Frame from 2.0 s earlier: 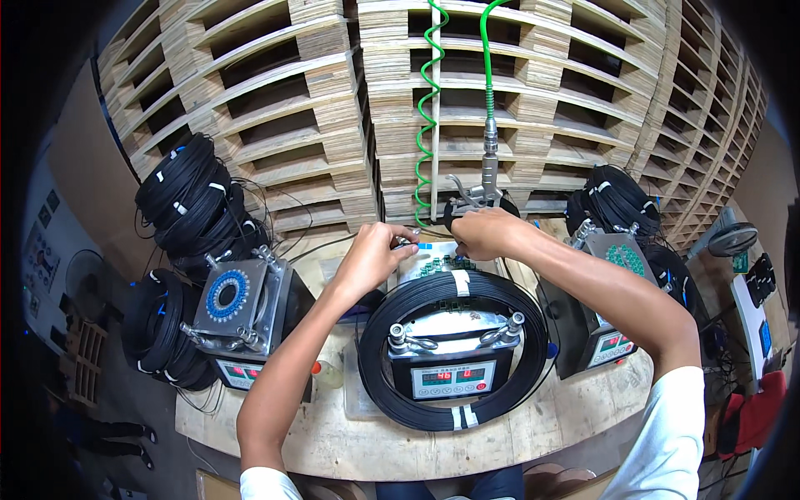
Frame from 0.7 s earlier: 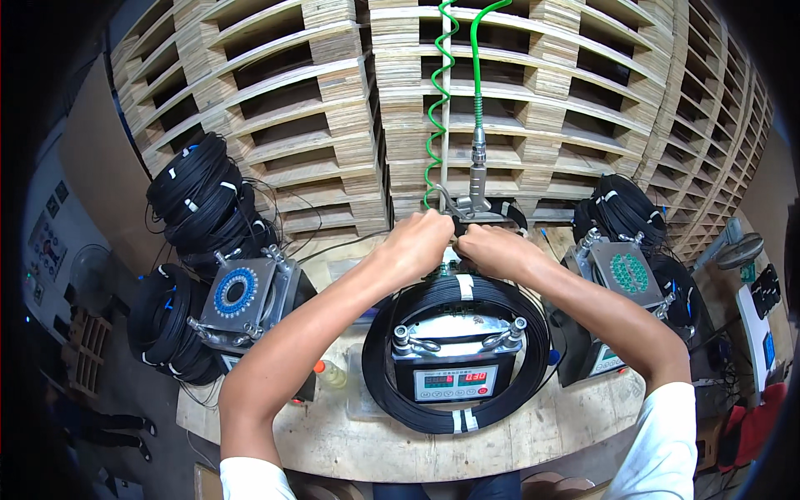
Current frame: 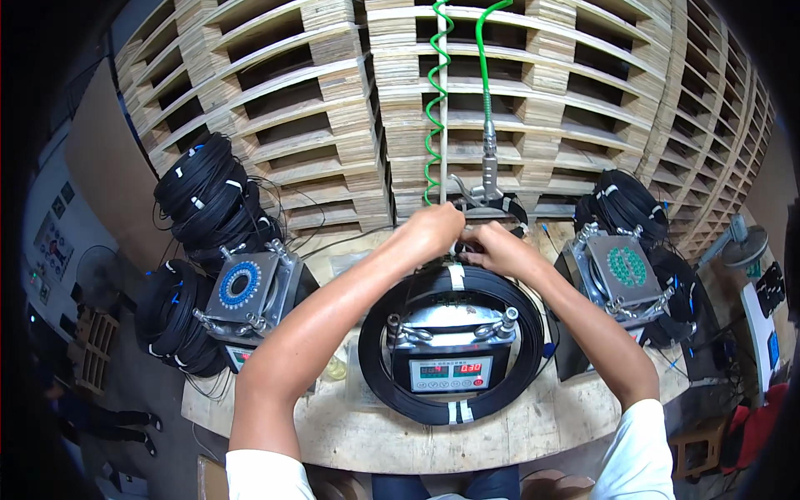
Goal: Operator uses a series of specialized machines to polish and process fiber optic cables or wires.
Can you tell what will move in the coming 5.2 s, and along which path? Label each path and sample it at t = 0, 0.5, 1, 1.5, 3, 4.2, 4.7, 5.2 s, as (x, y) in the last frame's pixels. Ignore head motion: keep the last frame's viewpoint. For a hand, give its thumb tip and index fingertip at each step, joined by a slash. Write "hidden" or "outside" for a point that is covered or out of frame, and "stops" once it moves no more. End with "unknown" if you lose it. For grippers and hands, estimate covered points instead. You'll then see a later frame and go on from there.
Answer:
metal clamp lever: hidden hidden hidden (485, 229) (501, 224) (501, 224) (497, 223) (497, 236)
left hand: (442, 239)/(445, 238) (448, 249)/(441, 247) (462, 226)/(453, 241) (476, 226)/(445, 245) (432, 207)/(435, 226) (398, 223)/(401, 228) (435, 320)/(426, 302) (396, 344)/(397, 331)
right hand: (465, 259)/(462, 245) (465, 256)/(464, 243) (464, 231)/(474, 215) (498, 212)/(493, 207) (495, 216)/(504, 203) (480, 241)/(499, 210) (482, 234)/(501, 200) (541, 290)/(540, 271)

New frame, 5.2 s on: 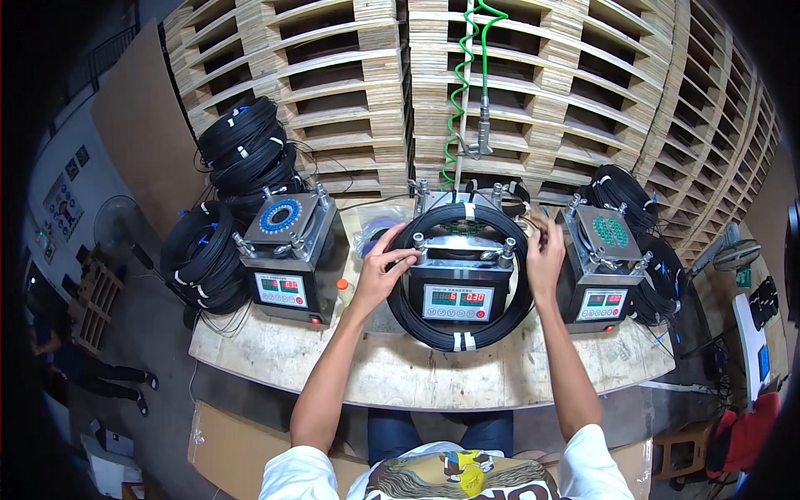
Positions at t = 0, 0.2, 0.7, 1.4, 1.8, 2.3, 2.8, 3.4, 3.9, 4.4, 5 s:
left hand: (417, 263)/(419, 253) (411, 258)/(405, 249) (410, 259)/(407, 253) (406, 257)/(402, 257) (404, 257)/(389, 247) (406, 254)/(395, 232) unknown
right hand: (536, 232)/(535, 217) (516, 260)/(514, 245) (490, 273)/(498, 254) (534, 254)/(539, 249) (529, 260)/(531, 251) (521, 266)/(539, 249) (484, 315)/(480, 278) (531, 281)/(542, 262) (538, 228)/(528, 243) (523, 258)/(533, 257) (537, 230)/(537, 241)

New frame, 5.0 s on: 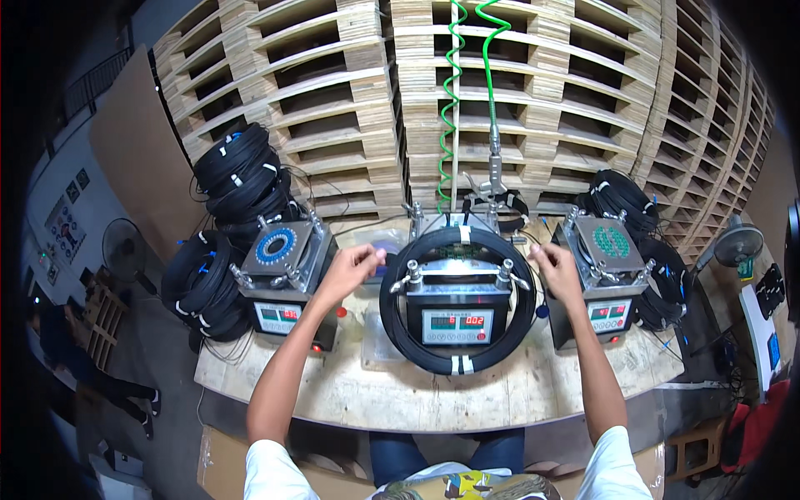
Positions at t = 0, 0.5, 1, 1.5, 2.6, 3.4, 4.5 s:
left hand: (386, 254)/(382, 264) (410, 199)/(406, 213) (415, 210)/(403, 207) (426, 205)/(412, 203) (422, 220)/(409, 204) (428, 210)/(408, 205) (432, 200)/(410, 203)
right hand: (534, 248)/(535, 258) (498, 202)/(500, 211) (498, 202)/(501, 197) (489, 206)/(497, 212) (492, 213)/(497, 215) (495, 211)/(500, 214) (493, 206)/(500, 211)

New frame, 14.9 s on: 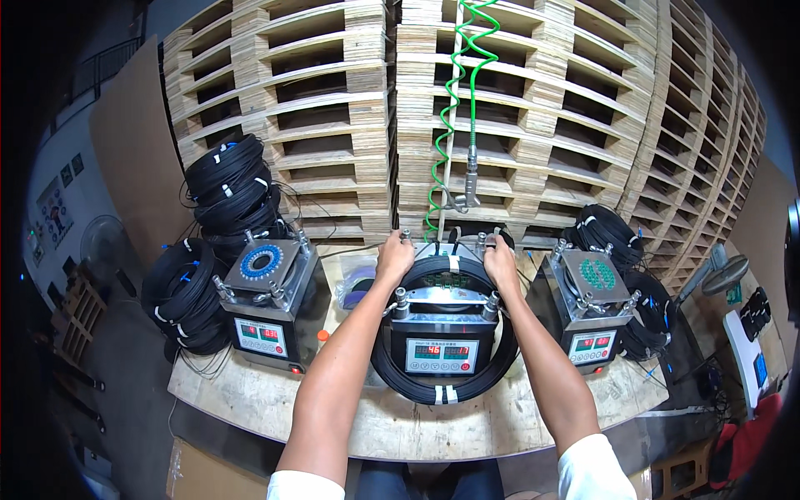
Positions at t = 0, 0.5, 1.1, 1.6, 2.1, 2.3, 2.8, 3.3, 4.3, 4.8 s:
left hand: (406, 237)/(400, 231) (410, 236)/(401, 233) (411, 232)/(400, 228) (408, 240)/(400, 226) (412, 237)/(397, 234) (412, 236)/(397, 234) (413, 232)/(400, 234) (409, 235)/(395, 230) (413, 231)/(399, 231) (397, 217)/(382, 223)
right hand: (489, 247)/(490, 237) (490, 245)/(489, 233) (490, 243)/(490, 228) (488, 245)/(490, 229) (483, 242)/(491, 235) (483, 241)/(490, 235) (483, 240)/(491, 235) (488, 243)/(489, 237) (487, 238)/(491, 237) (491, 230)/(490, 235)

